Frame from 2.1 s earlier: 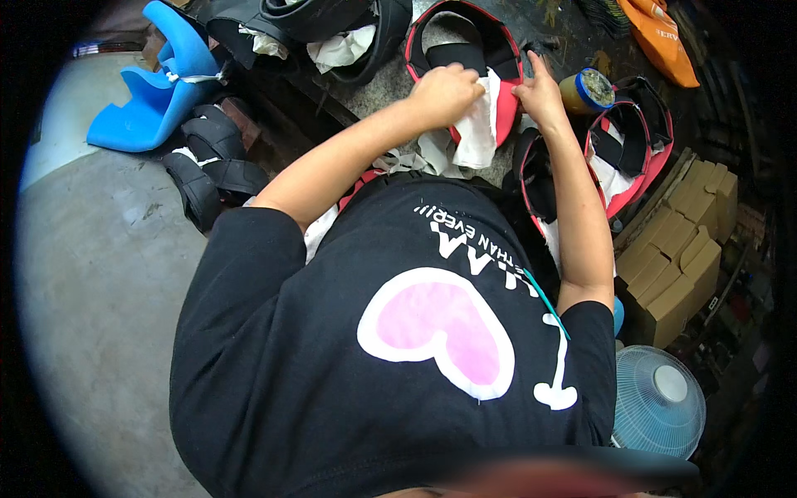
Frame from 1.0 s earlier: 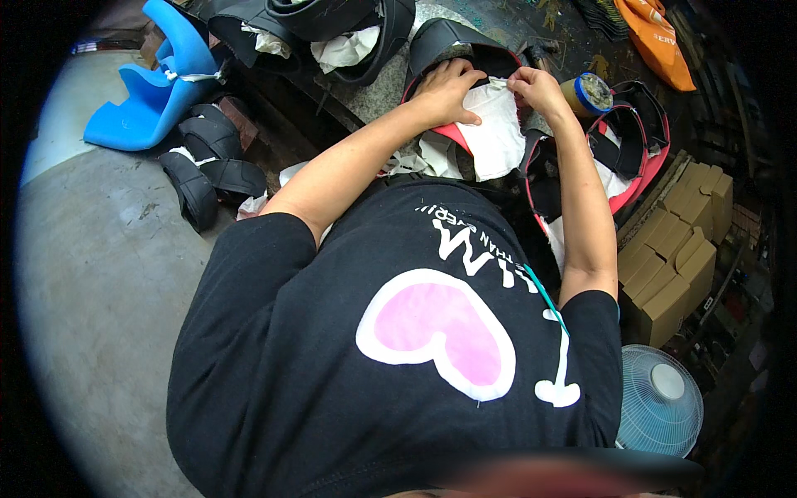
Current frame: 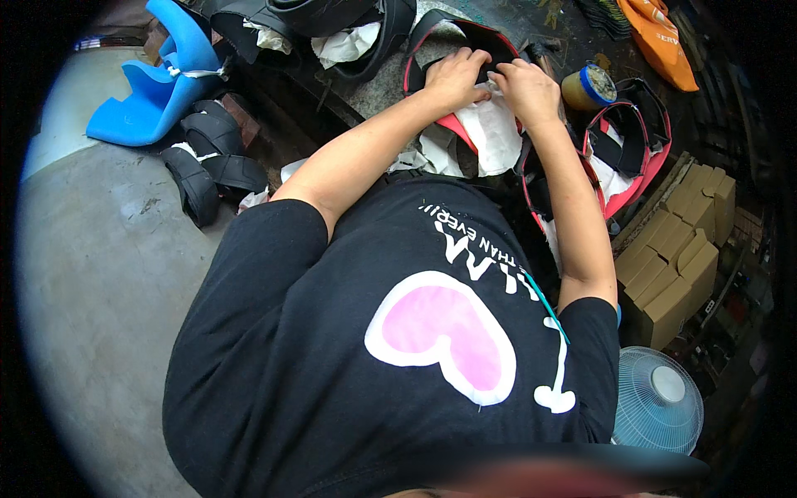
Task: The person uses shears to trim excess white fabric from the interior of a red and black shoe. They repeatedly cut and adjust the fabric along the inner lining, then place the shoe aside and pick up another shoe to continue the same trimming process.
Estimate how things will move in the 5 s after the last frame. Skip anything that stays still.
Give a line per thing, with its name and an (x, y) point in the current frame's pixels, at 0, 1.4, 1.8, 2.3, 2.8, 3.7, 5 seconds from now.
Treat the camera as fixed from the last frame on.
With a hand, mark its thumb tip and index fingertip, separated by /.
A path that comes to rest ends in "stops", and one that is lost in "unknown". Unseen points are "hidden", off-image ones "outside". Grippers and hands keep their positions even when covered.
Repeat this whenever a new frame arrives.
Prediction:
left hand: (486, 94)/(485, 63) (498, 86)/(494, 70) (498, 83)/(494, 72) (489, 72)/(483, 66) (485, 71)/(483, 67) (486, 68)/(485, 65) (486, 101)/(505, 90)
right hand: (499, 78)/(505, 73) (512, 81)/(524, 57) (509, 81)/(521, 55) (498, 77)/(511, 59) (489, 73)/(502, 62) (488, 75)/(506, 66) (510, 88)/(516, 82)

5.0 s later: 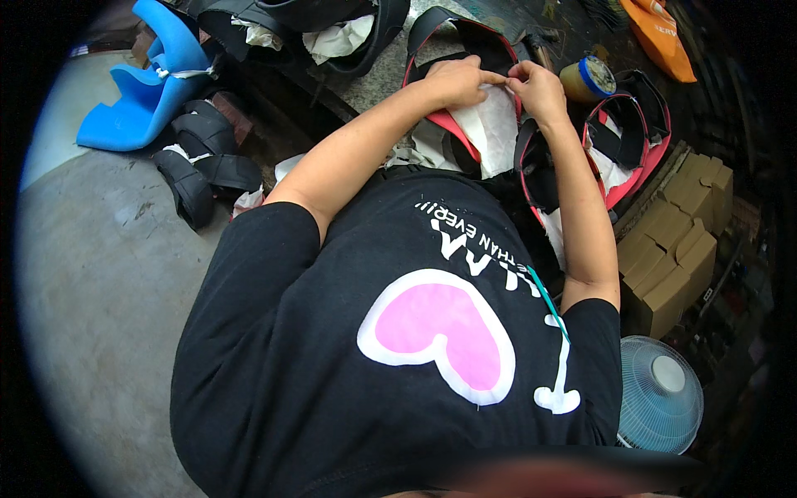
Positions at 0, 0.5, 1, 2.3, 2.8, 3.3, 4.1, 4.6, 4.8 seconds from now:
left hand: (483, 92)/(503, 82) (500, 67)/(487, 60) (495, 67)/(486, 60) (484, 80)/(482, 65) (484, 78)/(483, 67) (483, 86)/(486, 72) (568, 130)/(569, 122) (562, 124)/(559, 119) (564, 121)/(561, 116)
right hand: (507, 80)/(514, 73) (505, 83)/(513, 80) (504, 73)/(512, 79) (496, 77)/(490, 66) (499, 75)/(498, 70) (511, 78)/(509, 66) (632, 185)/(650, 185) (612, 175)/(624, 172) (617, 172)/(624, 169)

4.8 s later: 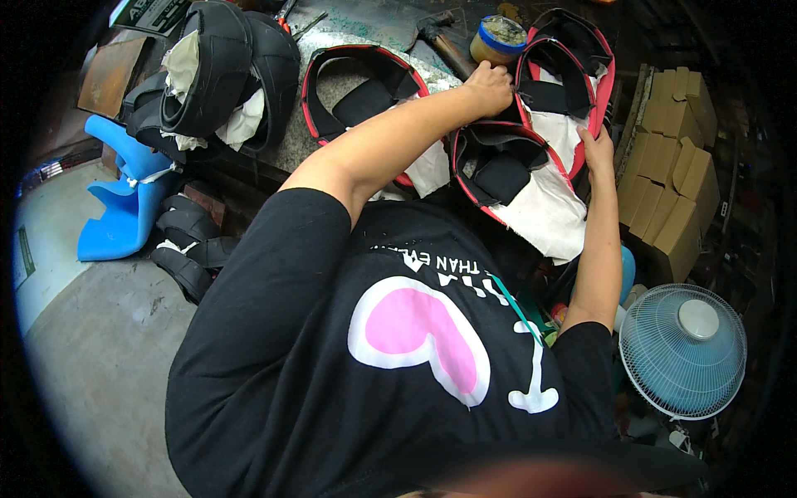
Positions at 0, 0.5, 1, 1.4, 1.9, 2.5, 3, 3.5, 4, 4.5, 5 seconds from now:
red and black shoe upper with white lining: (371, 110) (371, 110) (371, 110) (371, 110) (391, 104) (396, 108) (398, 106) (397, 106) (396, 108) (385, 112) (391, 106)
blue-handled shears: hidden (506, 89) (479, 86) (437, 159) (476, 122) (439, 118) (430, 118) (429, 116) (478, 75) (532, 49) (446, 31)
nested red and black shoe uppers: (565, 87) (577, 81) (547, 74) stops
left hand: (501, 97)/(497, 93) (498, 91)/(502, 82) (383, 109)/(397, 77) (356, 139)/(366, 123) (361, 57)/(359, 51) (392, 86)/(397, 86) (399, 81)/(402, 78) (398, 76)/(404, 74) (377, 85)/(385, 75) (373, 95)/(380, 78) (374, 147)/(365, 110)
right hand: (579, 126)/(586, 119) (577, 118)/(586, 113) (563, 88)/(548, 65) (472, 185)/(455, 165) (491, 153)/(519, 130) (450, 141)/(489, 123) (430, 140)/(478, 126) (421, 131)/(468, 143) (480, 97)/(519, 107) (546, 79)/(562, 70) (454, 41)/(471, 37)

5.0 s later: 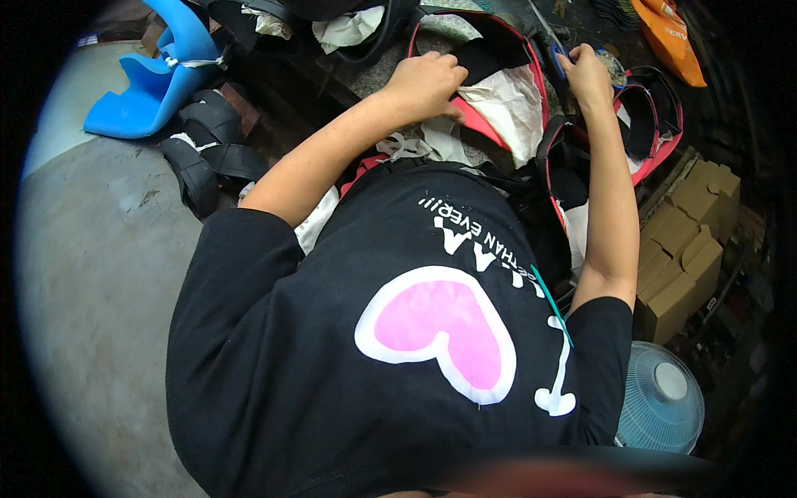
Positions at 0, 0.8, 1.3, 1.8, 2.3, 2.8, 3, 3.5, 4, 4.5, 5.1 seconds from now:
left hand: (456, 111)/(461, 74) (470, 86)/(472, 84) (454, 80)/(449, 75) (470, 75)/(475, 67) (440, 97)/(443, 92) (442, 92)/(450, 80) (437, 90)/(447, 86) (454, 81)/(451, 70) (454, 90)/(449, 80) (456, 81)/(454, 77) (448, 80)/(447, 76)
right hand: (559, 54)/(573, 58) (513, 92)/(506, 76) (508, 94)/(503, 79) (512, 76)/(504, 62) (494, 88)/(477, 63) (468, 90)/(464, 77) (469, 103)/(466, 83) (452, 93)/(462, 78) (479, 82)/(481, 82) (478, 85)/(479, 80) (497, 84)/(492, 80)

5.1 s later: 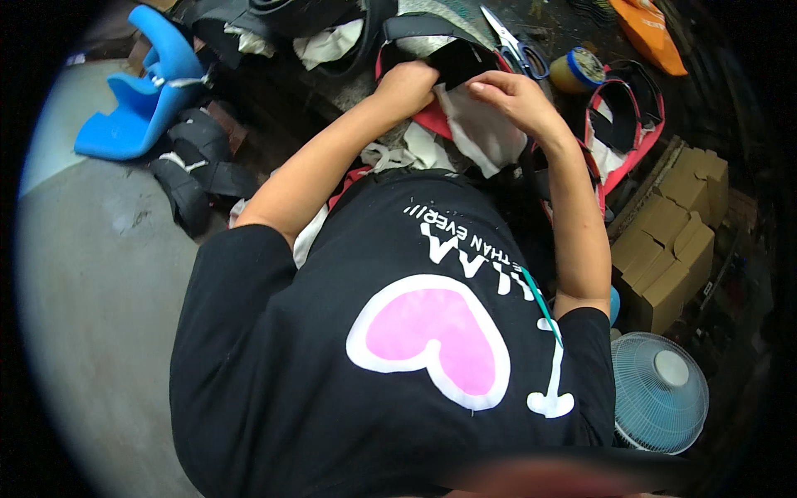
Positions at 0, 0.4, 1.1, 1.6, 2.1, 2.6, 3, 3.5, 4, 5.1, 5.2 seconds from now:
red and black shoe upper with white lining: (456, 90) (455, 89) (466, 83) (462, 84) (461, 83) (458, 87) (468, 79) (465, 76) (465, 78) (457, 82) (457, 82)
blue-handled shears: (516, 45) (515, 47) (527, 100) (499, 109) (490, 105) (499, 116) (534, 70) (521, 66) stops
left hand: (428, 88)/(427, 85) (426, 87)/(428, 85) (445, 85)/(437, 79) (433, 89)/(431, 84) (432, 84)/(431, 82) (431, 81)/(429, 72) (441, 81)/(432, 69) (441, 80)/(437, 76) (447, 81)/(441, 76) (424, 89)/(432, 87) (422, 90)/(431, 86)
right hand: (475, 90)/(471, 86) (544, 74)/(546, 69) (551, 134)/(553, 112) (517, 128)/(531, 111) (515, 119)/(524, 103) (519, 131)/(539, 124) (537, 83)/(558, 82) (466, 84)/(478, 59) (465, 93)/(455, 76) (452, 109)/(445, 95) (450, 111)/(444, 97)

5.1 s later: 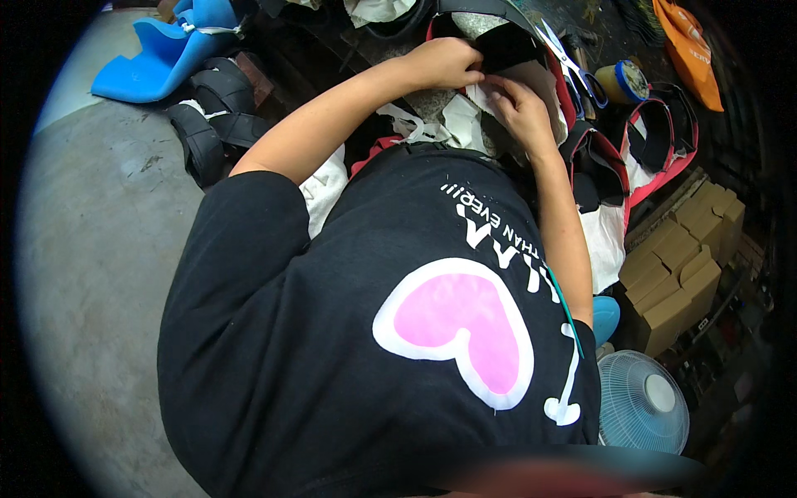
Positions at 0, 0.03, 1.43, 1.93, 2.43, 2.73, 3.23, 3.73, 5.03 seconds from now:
left hand: (467, 69)/(475, 68) (466, 69)/(475, 68) (454, 89)/(454, 78) (459, 66)/(460, 61) (464, 89)/(470, 76) (465, 94)/(473, 85) (547, 99)/(554, 89) (631, 92)/(634, 63) (479, 74)/(471, 60)
right hand: (494, 93)/(489, 79) (491, 96)/(487, 81) (491, 107)/(484, 81) (477, 111)/(468, 83) (497, 95)/(487, 76) (508, 78)/(498, 63) (643, 126)/(638, 111) (649, 125)/(643, 108) (511, 94)/(504, 67)

